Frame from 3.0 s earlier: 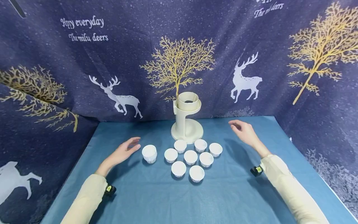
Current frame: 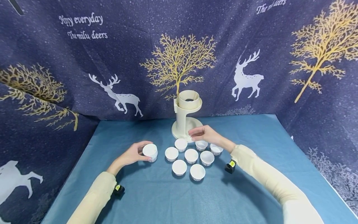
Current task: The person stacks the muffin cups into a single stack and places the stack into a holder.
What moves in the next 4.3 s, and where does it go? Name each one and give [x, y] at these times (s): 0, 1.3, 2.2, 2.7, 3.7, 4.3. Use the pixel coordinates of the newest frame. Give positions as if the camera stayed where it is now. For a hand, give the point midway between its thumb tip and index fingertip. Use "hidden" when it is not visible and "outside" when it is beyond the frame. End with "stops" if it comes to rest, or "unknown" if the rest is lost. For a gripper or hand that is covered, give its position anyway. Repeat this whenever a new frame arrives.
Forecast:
white paper muffin cup: [181, 145] [181, 145] [180, 145] [180, 143] [176, 140] [173, 139]
right hand: [190, 136] [180, 143] [179, 147] [178, 145] [174, 140] [171, 139]

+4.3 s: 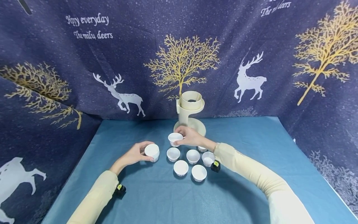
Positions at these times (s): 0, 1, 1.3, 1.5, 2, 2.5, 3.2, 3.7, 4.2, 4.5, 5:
white paper muffin cup: [175, 139] [164, 142] [161, 144] [159, 144] [154, 146] [151, 146] [151, 150] stops
right hand: [174, 139] [162, 142] [159, 144] [157, 144] [152, 146] [149, 147] [150, 151] [149, 150] [155, 139] [160, 140] [170, 146]

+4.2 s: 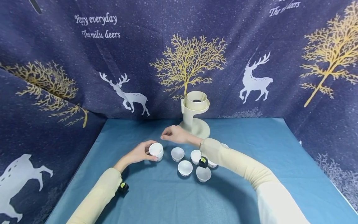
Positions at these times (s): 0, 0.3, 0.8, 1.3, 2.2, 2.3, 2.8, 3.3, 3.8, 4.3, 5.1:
white paper muffin cup: [178, 154] [178, 154] [178, 154] [178, 154] [177, 155] [177, 153] [173, 147] [173, 143] [169, 143] [163, 143] [156, 147]
right hand: [160, 139] [165, 140] [175, 146] [176, 151] [176, 155] [175, 154] [171, 148] [170, 144] [166, 143] [160, 144] [153, 147]

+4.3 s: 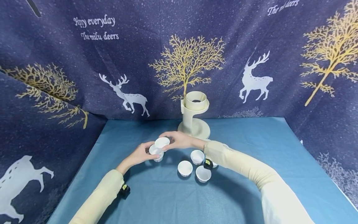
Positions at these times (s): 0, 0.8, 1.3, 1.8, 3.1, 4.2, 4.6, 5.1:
white paper muffin cup: [162, 144] [156, 147] [156, 148] stops
right hand: [160, 145] [152, 148] [152, 150] [154, 150] [164, 144] [174, 161] [179, 163] [181, 166]

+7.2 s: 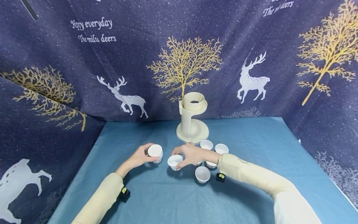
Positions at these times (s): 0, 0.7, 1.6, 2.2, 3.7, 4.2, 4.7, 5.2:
white paper muffin cup: [175, 162] [171, 158] [166, 152] [162, 151] [155, 151] stops
right hand: [173, 164] [168, 159] [162, 153] [158, 151] [153, 152] [156, 147] [164, 148] [173, 151]

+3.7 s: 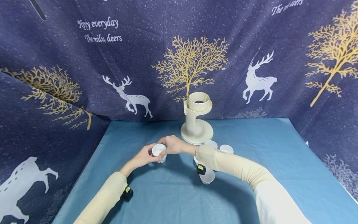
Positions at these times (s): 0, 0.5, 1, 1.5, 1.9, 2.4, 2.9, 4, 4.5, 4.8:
white paper muffin cup: [196, 161] [196, 161] [196, 161] [196, 161] [196, 161] [196, 161] [196, 161] [202, 159] [201, 158] [200, 154]
right hand: [157, 151] [160, 147] [168, 148] [178, 152] [186, 155] [193, 155] [199, 156] [200, 160] [198, 159] [197, 154]

